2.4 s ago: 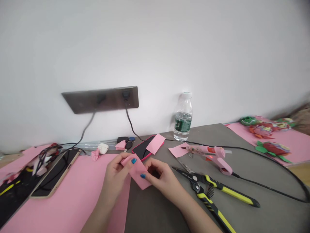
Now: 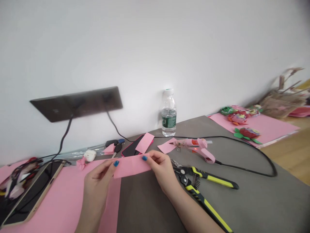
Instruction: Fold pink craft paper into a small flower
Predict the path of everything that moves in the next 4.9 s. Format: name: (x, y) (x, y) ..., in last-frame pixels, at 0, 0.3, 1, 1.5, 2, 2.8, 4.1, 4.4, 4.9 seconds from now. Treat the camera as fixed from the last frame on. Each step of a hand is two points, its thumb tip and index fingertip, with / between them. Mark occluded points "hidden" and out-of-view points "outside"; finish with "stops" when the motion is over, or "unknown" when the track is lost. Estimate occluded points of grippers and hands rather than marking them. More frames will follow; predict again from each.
pink craft paper square: (132, 166) (131, 165) (134, 165) (134, 165) (131, 176) (129, 188) (127, 178) (127, 206) (130, 217)
left hand: (117, 161)/(117, 159) (117, 161)/(116, 160) (118, 162)/(117, 162) (117, 162)/(118, 161) (115, 162)/(120, 167) (127, 169)/(125, 181) (123, 163)/(124, 170) (116, 161)/(122, 171) (134, 171)/(124, 184)
right hand: (142, 155)/(144, 162) (144, 154)/(142, 159) (147, 153)/(145, 154) (147, 152)/(146, 154) (142, 159)/(140, 163) (131, 168)/(133, 174) (133, 163)/(140, 183) (126, 182)/(143, 199) (133, 190)/(141, 203)

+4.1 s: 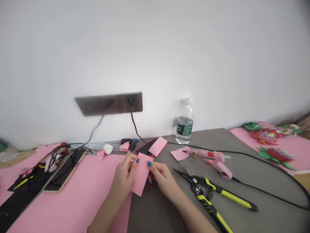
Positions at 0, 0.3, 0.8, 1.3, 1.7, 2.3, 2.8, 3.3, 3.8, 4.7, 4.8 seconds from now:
pink craft paper square: (141, 173) (140, 198) (142, 208) (124, 171) (141, 168) (143, 172) (143, 164) (152, 166) (145, 170) (140, 169) (138, 167)
left hand: (139, 160)/(139, 167) (133, 157)/(136, 167) (147, 169)/(138, 179) (114, 151)/(113, 160) (129, 155)/(130, 162) (142, 162)/(137, 171) (139, 157)/(140, 164) (148, 166)/(149, 153) (141, 158)/(142, 167) (136, 162)/(139, 165) (133, 160)/(136, 163)
right hand: (148, 161)/(153, 181) (140, 177)/(154, 196) (145, 186)/(152, 199) (144, 171)/(147, 187) (149, 162)/(146, 171) (143, 167)/(142, 167) (145, 160)/(139, 157) (152, 159)/(150, 169) (147, 157)/(149, 163) (149, 159)/(151, 162) (153, 155)/(155, 157)

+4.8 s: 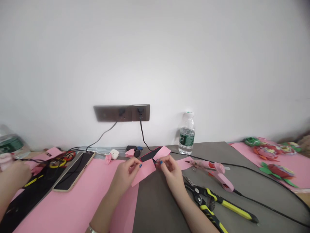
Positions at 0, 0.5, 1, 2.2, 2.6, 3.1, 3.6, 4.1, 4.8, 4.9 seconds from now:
pink craft paper square: (144, 172) (151, 177) (154, 170) (153, 163) (150, 166) (150, 163) (148, 157) (151, 161) stops
left hand: (140, 165)/(142, 168) (141, 172)/(137, 178) (151, 176)/(152, 162) (148, 164)/(149, 162) (141, 161)/(143, 159) (135, 166)/(143, 163) (138, 164)/(141, 161) (140, 166)/(141, 165) (147, 167)/(148, 166) (146, 166)/(148, 165)
right hand: (159, 161)/(160, 164) (157, 164)/(156, 171) (160, 159)/(161, 169) (159, 159)/(157, 156) (159, 160)/(157, 163) (161, 159)/(158, 159) (160, 163)/(159, 161) (161, 161)/(162, 153) (155, 166)/(156, 166) (155, 165)/(156, 166)

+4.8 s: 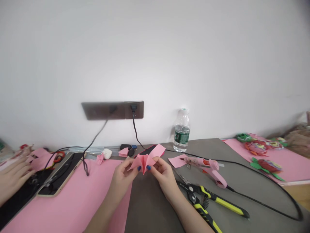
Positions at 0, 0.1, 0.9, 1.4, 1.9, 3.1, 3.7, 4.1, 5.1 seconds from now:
pink craft paper square: (144, 162) (144, 162) (142, 160) (139, 169) (145, 168) (143, 161) (144, 174) stops
left hand: (140, 167)/(141, 166) (139, 166)/(141, 165) (133, 161)/(137, 159) (134, 163)/(133, 160) (134, 159)/(129, 148) (134, 165)/(134, 159) (136, 168)/(139, 170) (140, 170)/(142, 173) (137, 167)/(134, 174)
right hand: (148, 165)/(150, 165) (148, 165)/(150, 166) (153, 160)/(150, 155) (146, 168)/(146, 159) (154, 159)/(155, 150) (150, 165)/(150, 155) (147, 168)/(145, 169) (145, 169)/(145, 172) (155, 161)/(151, 167)

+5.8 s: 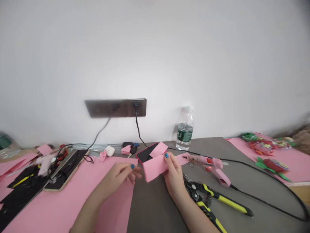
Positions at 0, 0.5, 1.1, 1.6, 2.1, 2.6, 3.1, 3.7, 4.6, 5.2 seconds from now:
pink craft paper square: (155, 167) (149, 158) (146, 170) (144, 158) (147, 167) (146, 176) (145, 173) (151, 168) (144, 160) (143, 161)
left hand: (134, 164)/(139, 176) (138, 160)/(140, 157) (141, 165)/(142, 152) (138, 162)/(139, 159) (139, 163)/(142, 166) (143, 168)/(146, 171) (139, 165)/(142, 168) (138, 158)/(140, 168) (139, 162)/(139, 158) (135, 162)/(137, 159)
right hand: (166, 154)/(162, 162) (158, 158)/(155, 150) (154, 161)/(156, 150) (151, 162)/(151, 165) (154, 161)/(158, 164) (147, 166)/(147, 169) (152, 161)/(152, 164) (163, 155)/(157, 156) (157, 159)/(153, 151) (153, 161)/(152, 159)

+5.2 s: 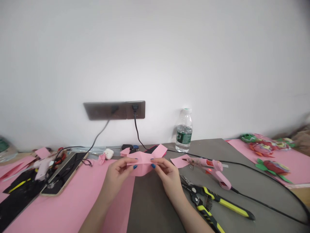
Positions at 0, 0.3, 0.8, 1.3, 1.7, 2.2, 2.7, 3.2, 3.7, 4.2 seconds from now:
pink craft paper square: (142, 164) (143, 164) (144, 171) (145, 174) (149, 171) (148, 169) (146, 164) (146, 164) (144, 167) (146, 165)
left hand: (134, 165)/(136, 162) (136, 165)/(140, 166) (140, 170)/(144, 173) (143, 170)/(144, 175) (146, 173)/(150, 166) (140, 165)/(141, 165) (132, 156)/(138, 158) (135, 161)/(138, 159) (135, 161)/(136, 155) (130, 170)/(138, 160)
right hand: (153, 164)/(151, 162) (152, 166)/(151, 167) (150, 170)/(149, 172) (147, 169)/(147, 172) (151, 165)/(150, 166) (155, 161)/(155, 159) (157, 162)/(152, 160) (157, 161)/(155, 163) (155, 161)/(158, 160) (156, 165)/(155, 161)

